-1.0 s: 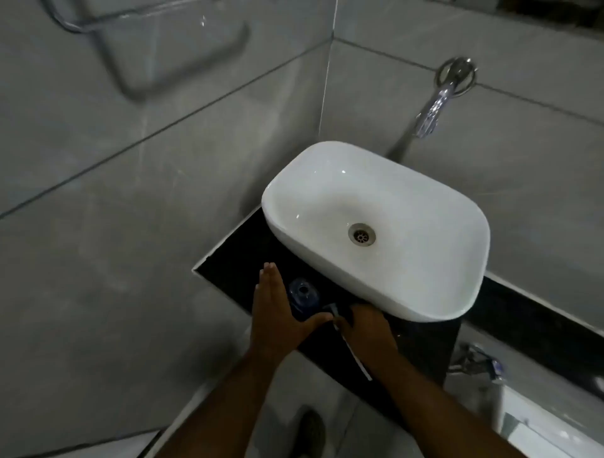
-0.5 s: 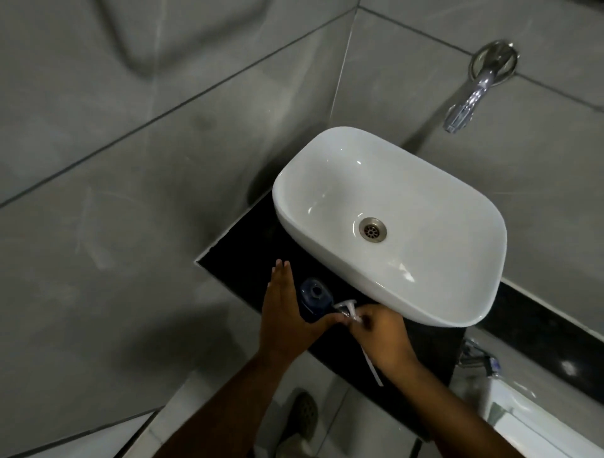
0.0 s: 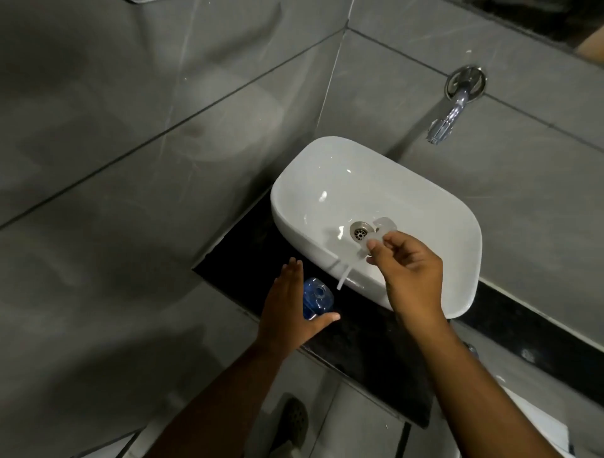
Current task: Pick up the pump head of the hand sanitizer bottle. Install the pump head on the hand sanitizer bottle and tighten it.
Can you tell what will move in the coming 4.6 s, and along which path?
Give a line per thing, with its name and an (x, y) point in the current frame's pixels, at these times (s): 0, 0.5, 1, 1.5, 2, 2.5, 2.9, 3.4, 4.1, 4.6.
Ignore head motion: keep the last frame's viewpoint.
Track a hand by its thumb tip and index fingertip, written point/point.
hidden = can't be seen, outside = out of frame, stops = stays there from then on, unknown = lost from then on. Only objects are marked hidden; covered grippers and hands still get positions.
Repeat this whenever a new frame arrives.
white pump head with tube: (372, 241) (335, 277) (323, 288) (320, 290) (319, 286) (323, 281) (322, 282) (323, 280) (322, 285) (321, 286)
right hand: (370, 241)/(372, 239) (336, 286)/(344, 253) (323, 300)/(316, 263) (315, 294)/(321, 285) (314, 294)/(312, 275) (305, 292)/(330, 290) (305, 298)/(324, 288) (303, 287)/(327, 286) (318, 303)/(323, 294) (315, 306)/(322, 293)

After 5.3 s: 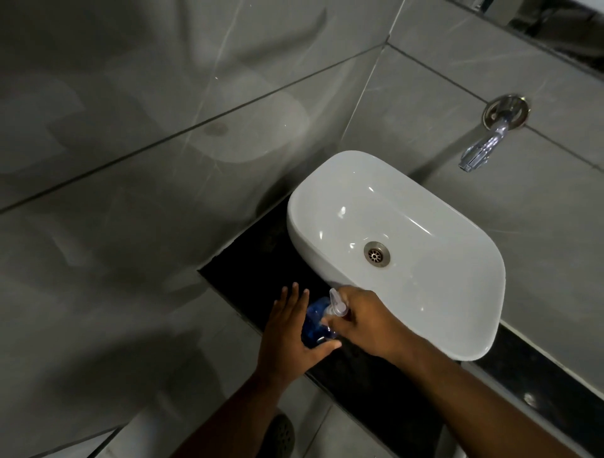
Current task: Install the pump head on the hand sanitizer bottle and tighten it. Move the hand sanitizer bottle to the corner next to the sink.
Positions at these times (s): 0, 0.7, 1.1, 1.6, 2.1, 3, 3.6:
white pump head with tube: (337, 305) (333, 308) (334, 318) (335, 314) (337, 314) (255, 246) (240, 234)
blue hand sanitizer bottle: (318, 323) (320, 317) (325, 326) (325, 321) (324, 326) (247, 258) (235, 252)
left hand: (340, 344)/(305, 291) (336, 337)/(319, 281) (348, 347)/(320, 281) (344, 341)/(322, 273) (333, 353)/(306, 293) (237, 264)/(240, 246) (229, 262)/(228, 244)
right hand: (325, 318)/(331, 314) (323, 318)/(332, 312) (340, 321)/(331, 311) (346, 322)/(318, 307) (337, 346)/(338, 309) (252, 277)/(255, 269) (241, 266)/(248, 259)

